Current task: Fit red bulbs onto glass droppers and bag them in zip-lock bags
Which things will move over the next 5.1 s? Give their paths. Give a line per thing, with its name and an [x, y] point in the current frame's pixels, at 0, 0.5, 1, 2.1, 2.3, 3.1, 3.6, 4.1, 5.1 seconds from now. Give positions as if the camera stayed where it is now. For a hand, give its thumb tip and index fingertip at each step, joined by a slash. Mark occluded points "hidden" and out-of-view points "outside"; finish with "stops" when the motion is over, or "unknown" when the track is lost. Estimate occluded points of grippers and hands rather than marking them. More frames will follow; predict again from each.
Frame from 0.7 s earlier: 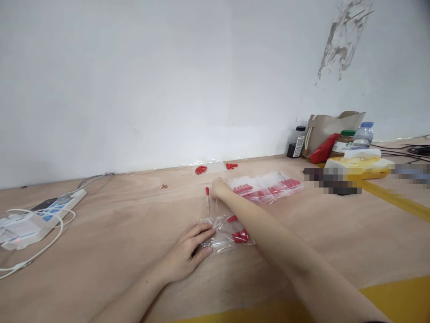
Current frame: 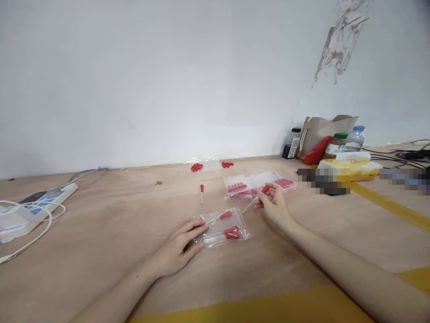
clear zip-lock bag of droppers: [221, 228] [221, 227] [221, 227] [220, 227] [221, 227] [221, 227] [221, 227] [211, 225] [208, 201]
glass dropper with red bulb: [256, 199] [236, 215] [222, 222] [219, 222] [219, 222] [219, 222] hidden hidden hidden
glass dropper with red bulb: [202, 195] [202, 195] [202, 195] [247, 187] [258, 199] [235, 220] [221, 225] hidden hidden
left hand: [202, 243]/[211, 228] [202, 243]/[210, 228] [202, 243]/[212, 230] [200, 244]/[210, 230] [200, 244]/[211, 230] [201, 243]/[211, 229] [201, 244]/[211, 231] [193, 229]/[198, 219] [203, 209]/[205, 211]
right hand: [257, 192]/[265, 186] [242, 214]/[246, 212] [240, 212]/[237, 212] [243, 181]/[249, 168] [256, 193]/[264, 182] [244, 219]/[239, 217] [244, 216]/[240, 213] [244, 228]/[234, 221] [215, 207]/[217, 209]

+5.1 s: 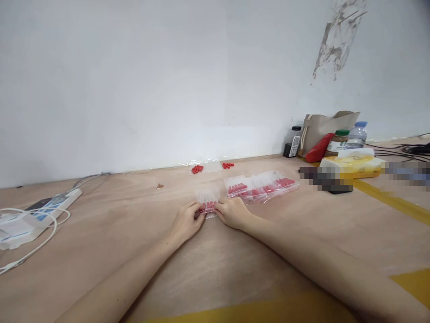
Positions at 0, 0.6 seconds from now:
right hand: [216, 209]/[218, 211] [228, 207]/[228, 209]

